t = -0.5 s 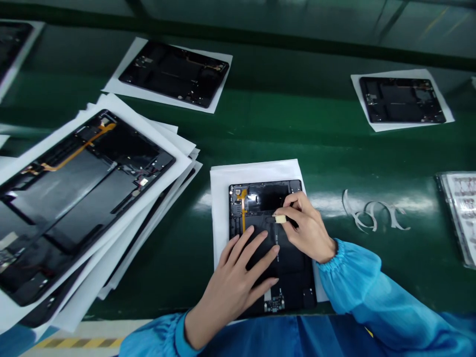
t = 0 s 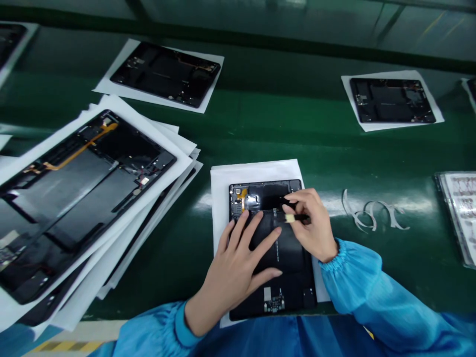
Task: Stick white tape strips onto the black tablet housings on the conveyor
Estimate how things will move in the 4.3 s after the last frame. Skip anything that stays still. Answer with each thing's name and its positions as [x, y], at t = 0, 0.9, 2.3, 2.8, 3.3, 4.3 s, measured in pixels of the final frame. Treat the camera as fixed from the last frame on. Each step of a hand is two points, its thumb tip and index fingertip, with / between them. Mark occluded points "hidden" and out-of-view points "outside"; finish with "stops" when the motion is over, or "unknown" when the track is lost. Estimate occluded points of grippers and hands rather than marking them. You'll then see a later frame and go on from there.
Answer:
black tweezers: [300, 217] [305, 219] [297, 223] [285, 228] [283, 234] [281, 227]
black tablet housing on white sheet: [271, 247] [273, 261] [272, 63] stops
black tablet housing on white sheet: [165, 74] [165, 74] hidden [344, 92] [314, 90] [298, 88]
left hand: [276, 263]/[279, 230] [233, 238]/[216, 246] unknown
right hand: [291, 209]/[284, 199] [312, 218]/[303, 205] [307, 224]/[296, 219] [291, 231]/[285, 223] [294, 236]/[284, 233] [292, 231]/[282, 225]

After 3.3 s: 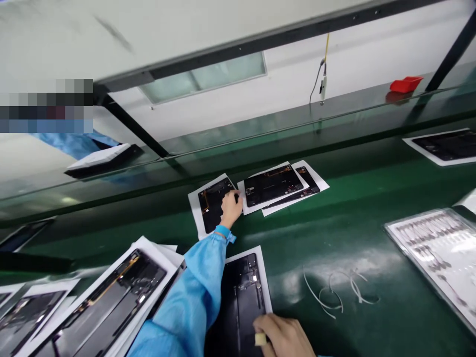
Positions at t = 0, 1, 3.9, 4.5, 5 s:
black tweezers: [257, 339] [257, 328] [293, 290] [279, 295] [282, 290]
black tablet housing on white sheet: [273, 184] [264, 185] [233, 352] stops
left hand: [246, 197]/[242, 192] [238, 194]/[237, 194] outside [244, 290]/[248, 295] [245, 292]/[246, 298]
right hand: [271, 340]/[257, 337] [270, 332]/[257, 325] [283, 280]/[278, 286] [265, 295]/[259, 296] [269, 291]/[265, 290]

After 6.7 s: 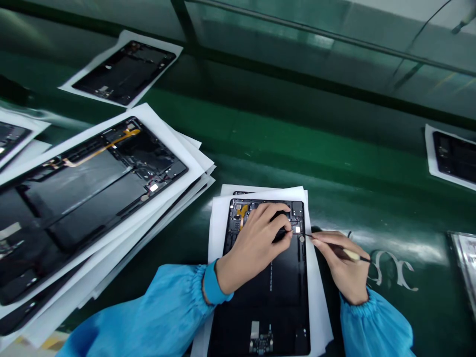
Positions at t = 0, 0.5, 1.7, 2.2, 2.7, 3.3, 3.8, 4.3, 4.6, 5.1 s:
black tweezers: [338, 248] [287, 240] outside [304, 283] [432, 307] [310, 286] [304, 268] [289, 254] stops
white tape strip: hidden hidden [277, 324] [285, 297] [388, 259] hidden hidden hidden hidden hidden
left hand: [287, 231]/[289, 234] [241, 265]/[246, 263] [275, 338]/[290, 336] unknown
right hand: [317, 241]/[317, 239] [277, 237]/[273, 226] outside/[281, 328] [315, 275]/[301, 269] [421, 299]/[410, 271] [278, 284]/[281, 286] [274, 270]/[278, 270] [282, 248]/[273, 251] stops

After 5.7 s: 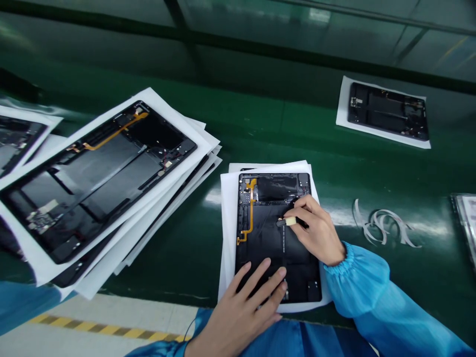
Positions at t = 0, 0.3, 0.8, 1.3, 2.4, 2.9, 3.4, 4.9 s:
black tweezers: [300, 222] [300, 222] [298, 223] [311, 216] [328, 223] [340, 217] [330, 218] [367, 214]
black tablet housing on white sheet: [277, 236] [277, 236] [277, 236] [277, 236] [274, 244] [233, 88] [229, 74] [184, 49]
left hand: [282, 312]/[285, 287] [282, 312]/[285, 287] [284, 313]/[283, 286] [283, 292]/[284, 244] [230, 233]/[232, 241] [212, 43]/[186, 16] [271, 79]/[265, 76] [287, 283]/[298, 272]
right hand: [293, 216]/[283, 218] [293, 216]/[283, 218] [292, 216]/[283, 219] [295, 208]/[295, 197] [311, 221]/[323, 231] [330, 209]/[327, 214] [327, 215]/[320, 215] [348, 207]/[333, 215]

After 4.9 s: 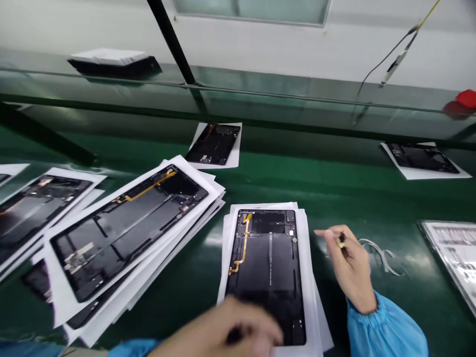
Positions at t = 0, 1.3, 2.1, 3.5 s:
black tweezers: [341, 241] [323, 243] [323, 243] [319, 234]
left hand: [277, 307]/[287, 298] [280, 235]/[282, 239] [278, 235]/[278, 237] [279, 234]/[278, 234]
right hand: [324, 235]/[317, 245] [303, 240]/[301, 242] [304, 239]/[303, 237] [300, 234]/[302, 234]

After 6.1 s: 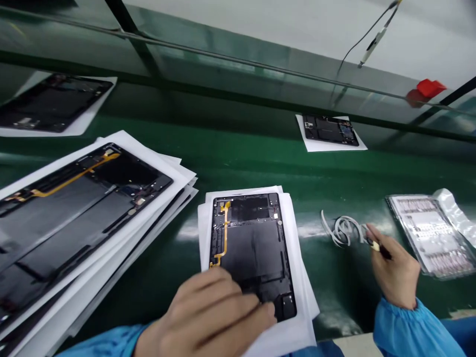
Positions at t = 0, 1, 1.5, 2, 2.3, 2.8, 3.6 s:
black tweezers: [379, 247] [272, 232] [269, 235] [270, 236] [266, 238] [266, 238] [266, 234]
left hand: [251, 306]/[268, 303] [267, 345]/[266, 308] [266, 337]/[266, 307] [265, 336]/[266, 308] [265, 334]/[266, 307] [265, 334]/[266, 308] [267, 340]/[259, 271]
right hand: [369, 240]/[364, 227] [264, 231]/[253, 233] [268, 231]/[252, 232] [266, 230]/[253, 234] [266, 231]/[251, 234] [268, 230]/[252, 233] [268, 229]/[250, 212]

